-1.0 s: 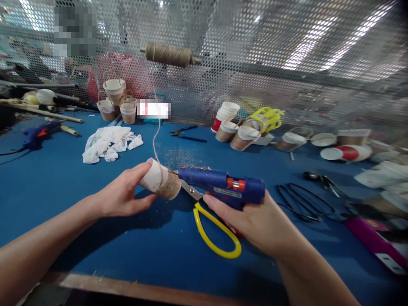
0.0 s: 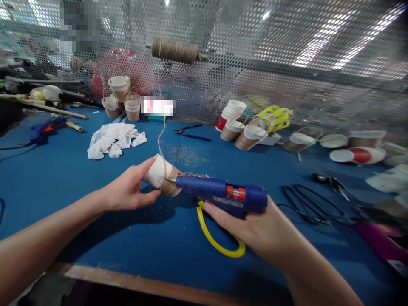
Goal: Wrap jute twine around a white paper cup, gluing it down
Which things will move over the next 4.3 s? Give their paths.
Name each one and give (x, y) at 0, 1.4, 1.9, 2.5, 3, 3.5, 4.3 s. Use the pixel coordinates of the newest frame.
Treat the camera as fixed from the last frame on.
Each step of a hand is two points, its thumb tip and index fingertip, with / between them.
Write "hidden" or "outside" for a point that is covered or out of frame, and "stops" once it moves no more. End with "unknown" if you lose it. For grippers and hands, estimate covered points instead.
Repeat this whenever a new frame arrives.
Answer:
white paper cup partly wrapped in twine: (163, 175) (166, 180) (164, 177) (165, 177) (165, 180) (166, 179) (170, 186)
blue hot glue gun: (224, 193) (236, 184) (228, 194) (233, 189) (230, 184) (228, 167) hidden
left hand: (160, 190)/(170, 173) (160, 193)/(166, 180) (161, 192)/(169, 175) (160, 192)/(164, 175) (158, 193)/(163, 177) (158, 193)/(162, 178) (160, 198)/(165, 187)
right hand: (203, 203)/(203, 209) (211, 199)/(221, 209) (207, 206)/(206, 209) (211, 203)/(221, 214) (210, 196)/(217, 204) (212, 181)/(216, 185) (180, 148)/(172, 160)

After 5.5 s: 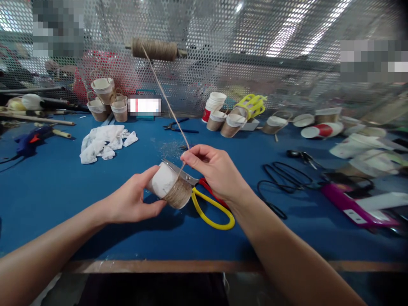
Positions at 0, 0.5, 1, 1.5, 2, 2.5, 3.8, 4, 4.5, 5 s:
white paper cup partly wrapped in twine: (171, 186) (172, 187) (171, 185) (170, 180) (166, 187) (170, 189) (167, 184) (168, 179) (163, 171) (162, 169)
blue hot glue gun: (200, 151) (200, 151) (200, 151) (200, 151) (200, 151) (200, 151) (200, 151) (200, 151) (204, 147) (220, 165)
strand of jute twine: (182, 134) (175, 135) (173, 139) (174, 136) (166, 140) (172, 142) (158, 134) stops
left hand: (164, 200)/(166, 188) (163, 201)/(165, 186) (163, 200)/(167, 185) (167, 198)/(168, 183) (174, 202)/(168, 186) (176, 203)/(172, 188) (168, 189)/(170, 186) (167, 187)/(170, 183) (162, 182)/(166, 179) (160, 175)/(165, 170)
right hand: (181, 154)/(183, 159) (175, 162)/(179, 169) (174, 163)/(179, 174) (178, 161)/(183, 170) (173, 173)/(175, 179) (175, 170)/(178, 174) (181, 163)/(181, 163) (204, 146)/(206, 146) (204, 153)/(205, 147) (201, 180)/(203, 184)

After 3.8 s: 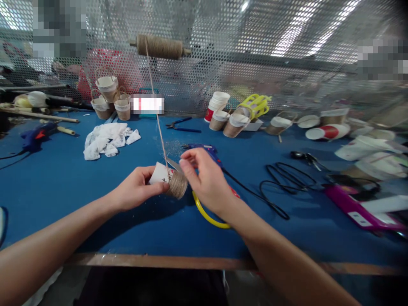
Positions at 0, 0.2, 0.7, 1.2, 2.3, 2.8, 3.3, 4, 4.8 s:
white paper cup partly wrapped in twine: (169, 181) (170, 177) (165, 169) (164, 166) (162, 166) (164, 165) (165, 167) (165, 169) (167, 171)
blue hot glue gun: (209, 151) (209, 151) (207, 146) (222, 163) (209, 178) (215, 172) (218, 169) (217, 172) (222, 168)
left hand: (170, 186)/(172, 183) (169, 184)/(172, 181) (164, 179)/(168, 176) (163, 173)/(167, 168) (164, 174)/(171, 171) (162, 177)/(171, 174) (162, 180)/(171, 178) stops
right hand: (183, 160)/(184, 161) (207, 145)/(208, 145) (206, 152)/(208, 147) (203, 178)/(205, 182) (199, 187)/(205, 191) (204, 183)/(204, 187) (204, 181)/(206, 187) (204, 185)/(206, 192) (209, 182)/(214, 191)

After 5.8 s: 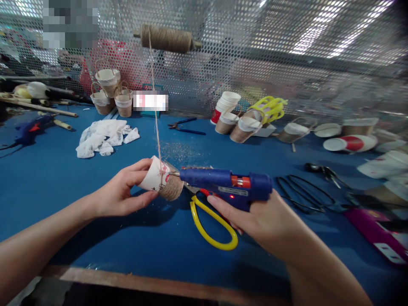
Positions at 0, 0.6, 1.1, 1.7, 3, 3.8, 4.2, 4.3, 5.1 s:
blue hot glue gun: (229, 183) (226, 191) (232, 181) (231, 181) (216, 196) (226, 179) (221, 153) (219, 147) (220, 156)
strand of jute twine: (158, 134) (158, 134) (158, 134) (158, 134) (158, 134) (158, 134) (158, 134) (158, 134) (165, 124)
right hand: (208, 196)/(223, 210) (210, 202)/(206, 205) (209, 195)/(233, 217) (208, 194)/(232, 219) (201, 207)/(202, 212) (207, 192)/(227, 210) (208, 166)/(211, 170) (209, 157)/(213, 163) (158, 144)/(159, 150)

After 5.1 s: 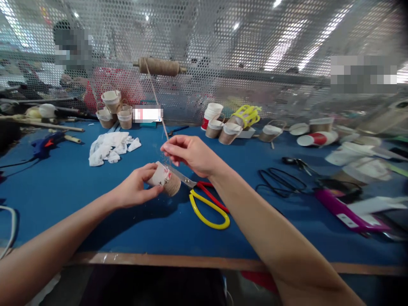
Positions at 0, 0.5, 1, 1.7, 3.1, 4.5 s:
white paper cup partly wrapped in twine: (165, 178) (169, 188) (171, 192) (172, 190) (173, 188) (167, 176)
strand of jute twine: (166, 133) (177, 152) (185, 143) (187, 145) (172, 149) (159, 143)
left hand: (164, 187)/(167, 185) (169, 197)/(172, 196) (169, 199)/(173, 197) (170, 198)/(176, 192) (167, 199)/(174, 195) (167, 186)/(169, 180)
right hand: (162, 148)/(163, 153) (183, 200)/(185, 203) (183, 159)/(187, 165) (186, 160)/(189, 166) (176, 171)/(180, 180) (169, 185)/(172, 167)

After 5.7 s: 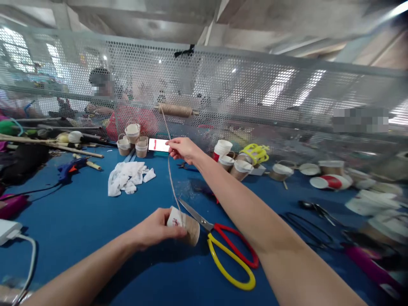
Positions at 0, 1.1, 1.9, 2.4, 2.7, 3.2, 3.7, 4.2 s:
white paper cup partly wrapped in twine: (184, 226) (180, 213) (179, 219) (178, 214) (178, 213) (178, 215) (174, 214) (174, 211)
blue hot glue gun: (203, 187) (203, 187) (203, 187) (219, 192) (232, 195) (225, 219) (220, 226) (220, 226)
strand of jute twine: (169, 150) (173, 178) stops
left hand: (193, 233)/(191, 226) (184, 225)/(184, 210) (181, 220)/(182, 214) (177, 222)/(179, 220) (178, 221)/(182, 223) (178, 220)/(185, 219) (175, 212)/(181, 213) (174, 215)/(174, 216)
right hand: (164, 144)/(163, 143) (189, 195)/(182, 191) (198, 214)/(193, 202) (217, 194)/(217, 191) (218, 204)/(220, 213) (209, 228)/(212, 229) (208, 235)/(212, 236) (209, 235)/(215, 239)

